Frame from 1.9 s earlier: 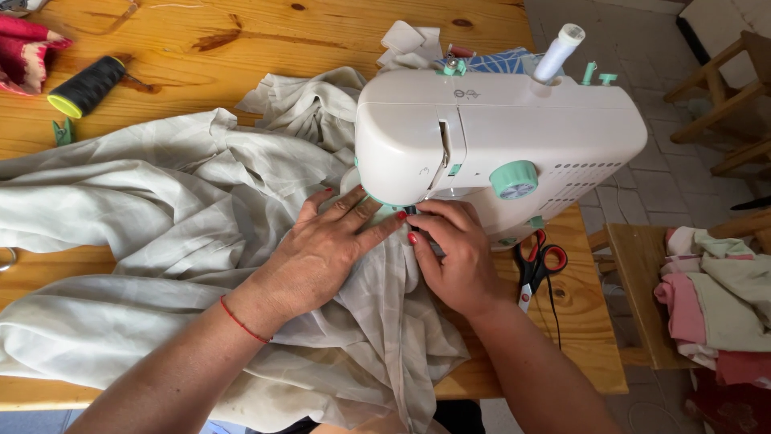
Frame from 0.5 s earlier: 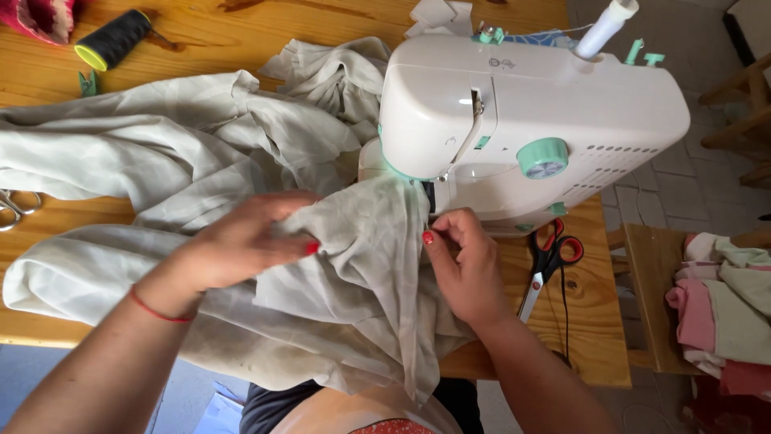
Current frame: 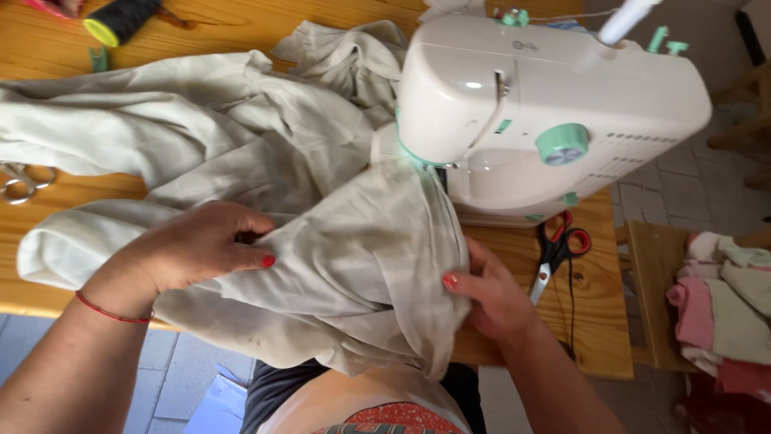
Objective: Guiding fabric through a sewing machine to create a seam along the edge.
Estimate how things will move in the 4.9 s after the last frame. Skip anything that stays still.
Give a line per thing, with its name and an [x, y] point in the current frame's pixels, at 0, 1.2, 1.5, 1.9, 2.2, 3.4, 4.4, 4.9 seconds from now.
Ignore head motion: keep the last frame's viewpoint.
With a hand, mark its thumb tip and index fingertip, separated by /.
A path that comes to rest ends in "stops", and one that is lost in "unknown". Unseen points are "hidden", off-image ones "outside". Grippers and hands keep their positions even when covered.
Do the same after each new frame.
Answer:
pale grey-green patterned fabric: [307, 211] [280, 222] [281, 213] [246, 194] [253, 182] [273, 188] [276, 196] [279, 197]
left hand: [274, 251]/[265, 254] [167, 49]/[119, 65] [180, 139]/[188, 110] [326, 240]/[324, 191] [333, 265]/[306, 194] [351, 267]/[341, 229] [417, 268]/[407, 265] [419, 270]/[408, 256]
right hand: [446, 279]/[431, 246] [415, 408]/[399, 368] [410, 405]/[407, 397] [419, 280]/[416, 245] [412, 266]/[414, 235] [412, 270]/[421, 272] [411, 317]/[423, 326] [412, 320]/[423, 329]

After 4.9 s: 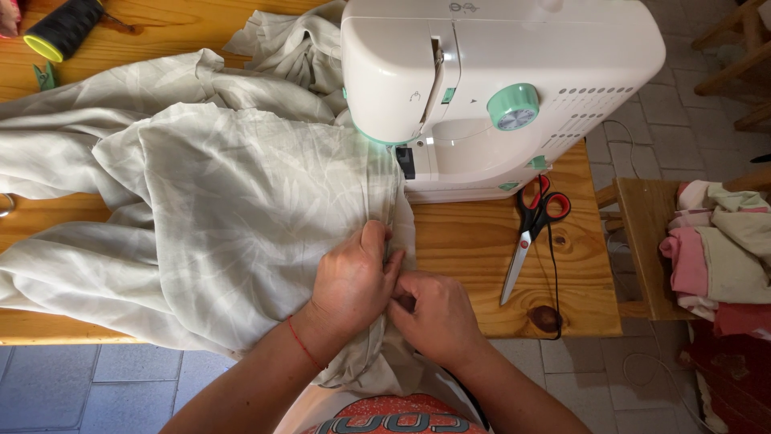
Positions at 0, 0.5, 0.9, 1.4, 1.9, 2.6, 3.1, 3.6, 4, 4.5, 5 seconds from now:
left hand: [395, 253]/[382, 240] [388, 249]/[389, 238] [394, 251]/[396, 244] [393, 249]/[399, 244] [388, 256]/[395, 251] [390, 257]/[400, 251] [390, 258]/[398, 257] stops
right hand: [394, 303]/[405, 310] [423, 233]/[425, 212] [406, 250]/[411, 234] [406, 262]/[407, 236] [417, 262]/[414, 225] [405, 274]/[399, 238] [402, 282]/[399, 258] [402, 286]/[396, 263] [417, 204]/[407, 205] [394, 201]/[408, 201] [404, 197]/[405, 211]

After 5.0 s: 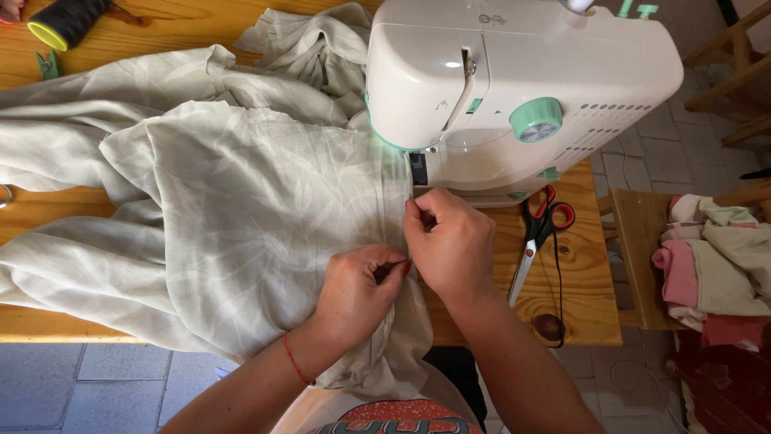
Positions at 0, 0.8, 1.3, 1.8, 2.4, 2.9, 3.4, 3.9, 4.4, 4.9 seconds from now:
pale grey-green patterned fabric: [251, 195] [250, 197] [250, 197] [253, 196] [237, 161] [242, 147] stops
left hand: [400, 262]/[408, 263] [398, 265]/[408, 266] [400, 268]/[407, 280] [402, 261]/[405, 267] [376, 207]/[403, 160] [369, 214]/[405, 160] [367, 214]/[406, 160] [362, 188]/[383, 135] [385, 192]/[396, 155] [366, 220]/[407, 161]
right hand: [416, 203]/[417, 217] [424, 192]/[413, 186] [419, 182]/[403, 189] [411, 195]/[402, 198] [409, 202]/[396, 193] [415, 190]/[403, 191] [414, 188]/[404, 187] [418, 180]/[406, 180] [410, 197]/[400, 192] [410, 193]/[404, 194]

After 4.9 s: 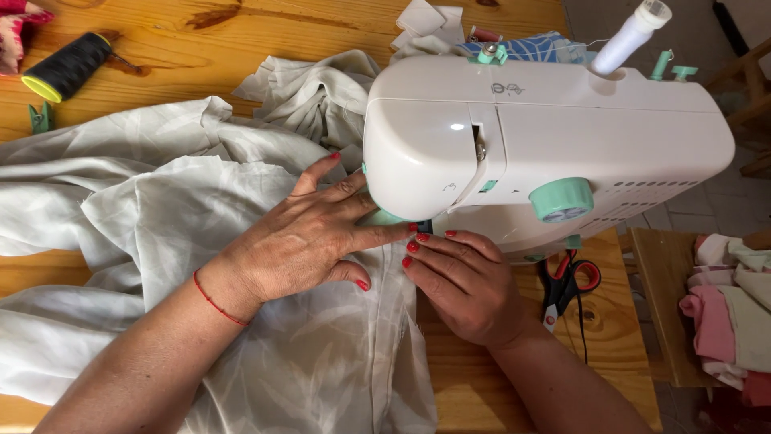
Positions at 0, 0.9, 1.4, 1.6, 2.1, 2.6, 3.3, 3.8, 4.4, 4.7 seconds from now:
pale grey-green patterned fabric: [227, 221] [226, 220] [218, 224] [224, 224] [221, 233] [225, 257] [236, 269] [234, 274] stops
left hand: [365, 291]/[410, 230] [357, 289]/[407, 226] [368, 286]/[401, 227] [375, 299]/[399, 229] [381, 320]/[403, 249] [401, 348]/[397, 323] [391, 371]/[374, 370] [364, 367]/[369, 342] [378, 364]/[383, 359] [399, 372]/[399, 377]
right hand: [414, 269]/[407, 268] [417, 262]/[406, 260] [417, 259]/[405, 257] [417, 270]/[405, 269] [430, 265]/[417, 270] [436, 294]/[433, 273] [406, 333]/[412, 339] [411, 334]/[415, 338] [413, 339]/[411, 341] [413, 348]/[409, 339]

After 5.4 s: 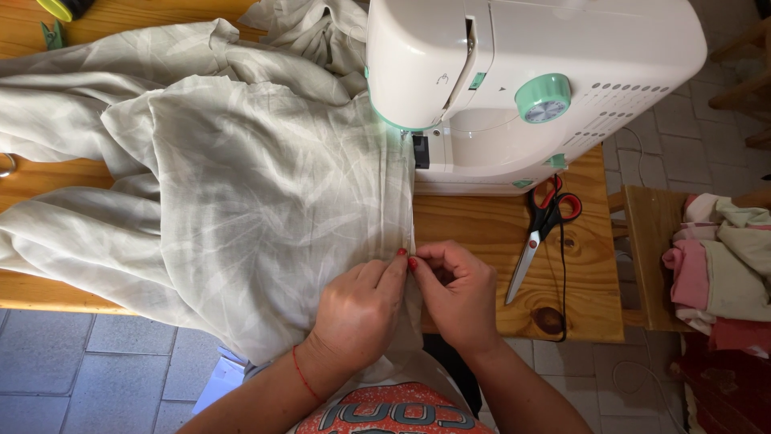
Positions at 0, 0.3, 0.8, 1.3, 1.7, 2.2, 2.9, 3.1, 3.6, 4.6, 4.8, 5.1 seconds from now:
left hand: [398, 270]/[403, 259] [404, 271]/[407, 259] [401, 275]/[409, 262] [400, 276]/[408, 263] [403, 278]/[409, 263] [402, 278]/[412, 263] [403, 270]/[408, 275] [406, 269]/[403, 289] [393, 270]/[396, 279] [401, 271]/[402, 281] [401, 270]/[402, 281] [401, 265]/[401, 269]
right hand: [413, 259]/[411, 257] [419, 262]/[412, 254] [415, 276]/[413, 263] [413, 278]/[413, 260] [416, 279]/[418, 259] [423, 282]/[416, 257] [435, 274]/[422, 250] [389, 293]/[382, 283] [438, 256]/[427, 246] [411, 166]/[404, 173] [410, 181]/[403, 186] [406, 207]/[403, 210]

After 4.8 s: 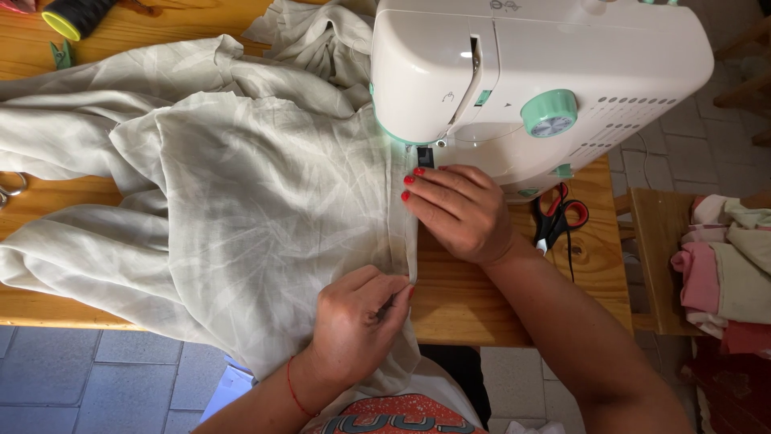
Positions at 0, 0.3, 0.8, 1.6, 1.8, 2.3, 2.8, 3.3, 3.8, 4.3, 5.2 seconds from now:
pale grey-green patterned fabric: [254, 193] [255, 191] [243, 168] [248, 143] [248, 144] [238, 145] stops
left hand: [404, 283]/[406, 295] [404, 278]/[404, 282] [390, 223]/[417, 168] [382, 223]/[418, 164] [384, 220]/[417, 162] [354, 142]/[388, 140] [392, 97]/[396, 94] [396, 101]/[397, 104] [386, 98]/[392, 105] [389, 92]/[393, 101] [390, 82]/[396, 90]
right hand: [412, 195]/[405, 199] [408, 220]/[405, 223] [412, 217]/[406, 217] [415, 210]/[412, 210] [418, 209]/[412, 207] [412, 208]/[405, 205] [411, 218]/[400, 209] [410, 216]/[398, 207] [413, 215]/[399, 207] [412, 212]/[398, 203] [409, 206]/[396, 197]

